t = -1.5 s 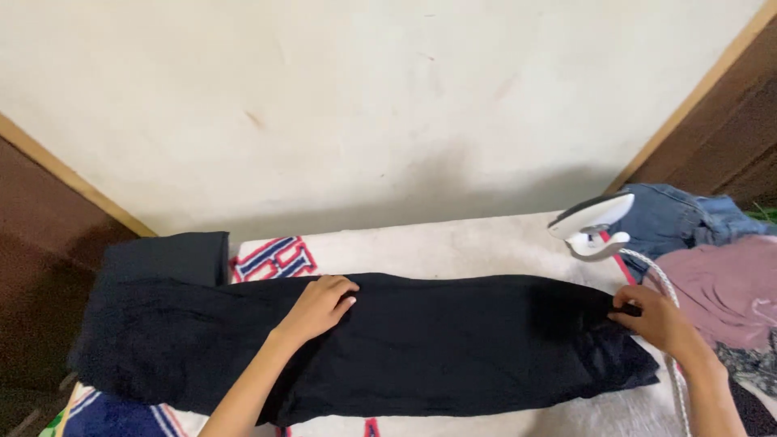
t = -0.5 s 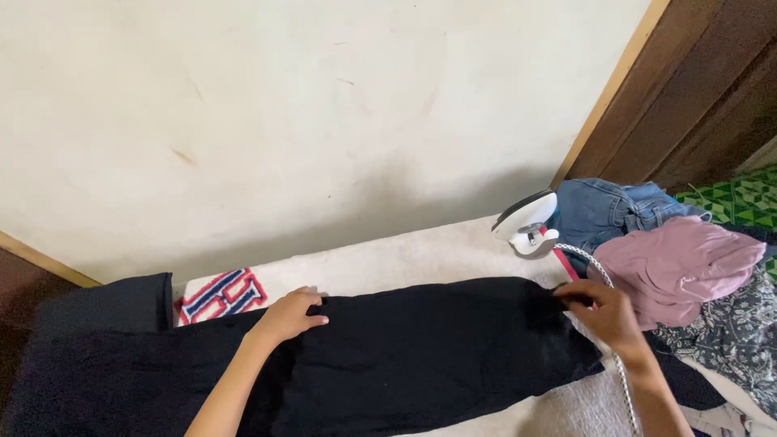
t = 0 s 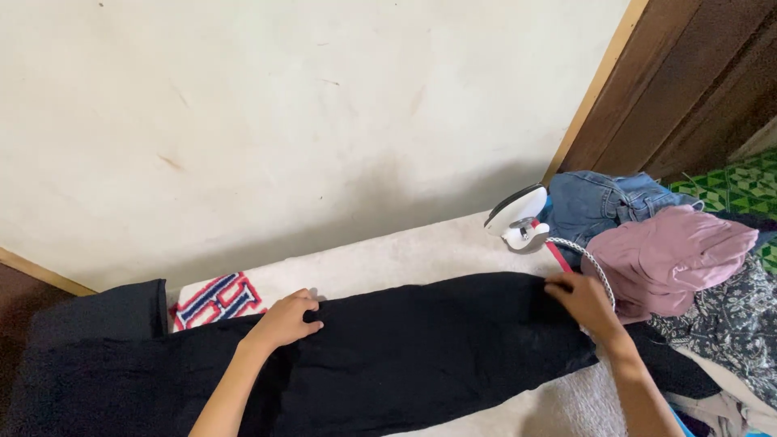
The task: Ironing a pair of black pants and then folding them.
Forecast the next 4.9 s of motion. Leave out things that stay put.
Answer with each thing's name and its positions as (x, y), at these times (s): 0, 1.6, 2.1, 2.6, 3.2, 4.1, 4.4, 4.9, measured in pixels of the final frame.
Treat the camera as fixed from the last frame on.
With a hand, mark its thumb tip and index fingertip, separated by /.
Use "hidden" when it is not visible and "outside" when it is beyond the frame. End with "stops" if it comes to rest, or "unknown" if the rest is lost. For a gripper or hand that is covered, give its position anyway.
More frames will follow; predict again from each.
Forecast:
black pants: (316, 368) (398, 372) (385, 329) (349, 384) (354, 387) (343, 372) (347, 380) (331, 380)
left hand: (319, 326)/(313, 312) outside outside outside (145, 368)/(108, 355) outside outside (46, 426)/(66, 417)
right hand: (543, 296)/(542, 288) (611, 238)/(610, 231) unknown

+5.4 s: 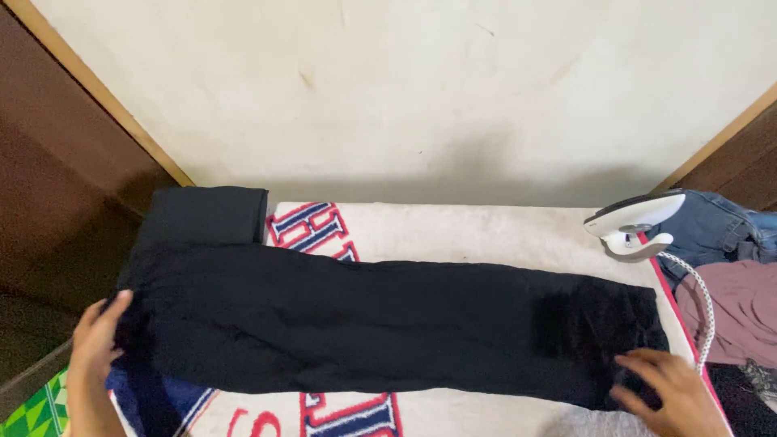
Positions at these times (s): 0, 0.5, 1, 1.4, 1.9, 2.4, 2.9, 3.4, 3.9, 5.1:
black pants: (376, 325) (358, 323) (338, 325) (506, 338) (497, 341) (503, 339) (520, 327) (522, 322) (523, 322) (508, 328)
left hand: (113, 295)/(115, 306) (99, 309)/(103, 311) (147, 267)/(141, 240) (472, 299)/(485, 246) (415, 272)/(409, 264) (416, 255)/(404, 251) (431, 402)/(453, 362) (426, 351)/(441, 341) (419, 360)/(429, 350) (386, 374)/(405, 362)
right hand: (631, 382)/(633, 359) (648, 398)/(626, 372) (531, 342)/(525, 320) (657, 303)/(596, 290) (603, 320)/(640, 291) (641, 334)/(657, 301) (527, 417)/(519, 359) (530, 367)/(506, 340) (530, 394)/(509, 360) (614, 367)/(603, 351)

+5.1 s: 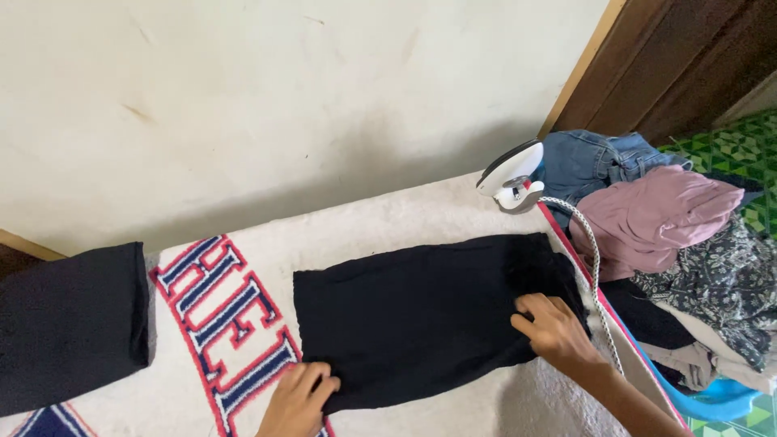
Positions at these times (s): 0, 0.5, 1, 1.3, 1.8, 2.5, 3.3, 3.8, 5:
black pants: (431, 319) (435, 311) (448, 306) (438, 302) (399, 225) (351, 288) (361, 317) (351, 309) (355, 310)
left hand: (324, 404)/(341, 386) (313, 406)/(325, 350) (330, 367)/(337, 339) (359, 365)/(367, 342) (265, 176)/(293, 169) (325, 390)/(304, 400) (285, 255)/(266, 251) (290, 247)/(265, 221) (371, 268)/(384, 260)
right hand: (530, 328)/(516, 316) (536, 328)/(527, 322) (392, 367)/(383, 316) (413, 288)/(412, 275) (401, 142)/(376, 157) (436, 321)/(420, 297) (367, 234)/(363, 226) (346, 230)/(353, 213) (394, 292)/(405, 282)

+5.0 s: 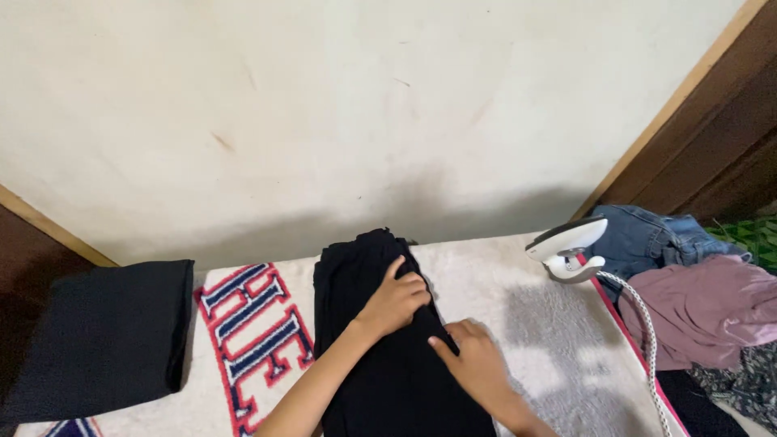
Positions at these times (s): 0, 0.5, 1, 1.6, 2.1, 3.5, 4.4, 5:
black pants: (395, 352) (400, 360) (400, 360) (402, 362) (409, 344) (390, 336) (381, 296) (386, 306)
left hand: (414, 311)/(428, 305) (407, 288)/(411, 283) (394, 280)/(400, 263) (404, 262)/(392, 255) (383, 240)/(404, 243) outside (342, 312)/(332, 307) (370, 398)/(340, 360)
right hand: (436, 339)/(447, 330) (451, 337)/(451, 331) (462, 360)/(462, 358) (397, 260)/(403, 257) (428, 264)/(415, 238) (465, 429)/(453, 419) (429, 293)/(432, 287) (446, 387)/(434, 351)

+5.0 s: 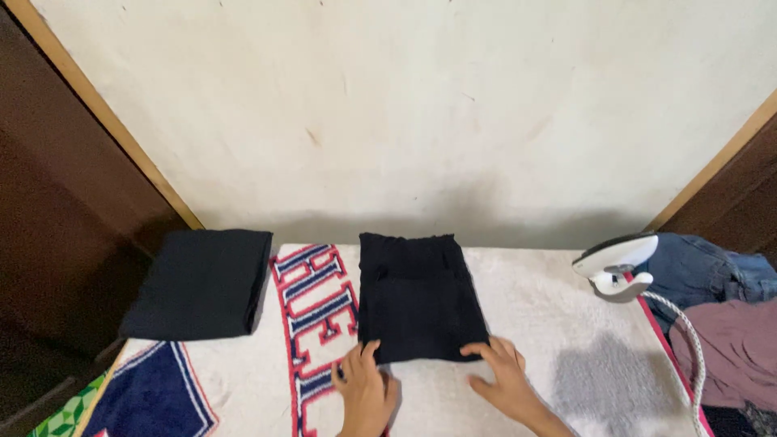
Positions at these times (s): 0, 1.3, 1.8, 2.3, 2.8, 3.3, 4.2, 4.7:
black pants: (419, 300) (412, 313) (418, 367) (417, 318) (414, 319) (414, 315) (406, 318) (413, 320)
left hand: (393, 381)/(371, 340) (383, 404)/(378, 378) outside/(365, 415) (376, 300)/(352, 296) (361, 274)/(352, 287) (352, 271)/(348, 283) (360, 333)/(353, 346) (395, 312)/(386, 288)
right hand: (465, 385)/(458, 349) (465, 399)/(459, 369) (498, 425)/(486, 404) (455, 294)/(455, 287) (458, 277)/(464, 282) (463, 274)/(466, 281) (460, 293)/(466, 303) (404, 314)/(406, 289)

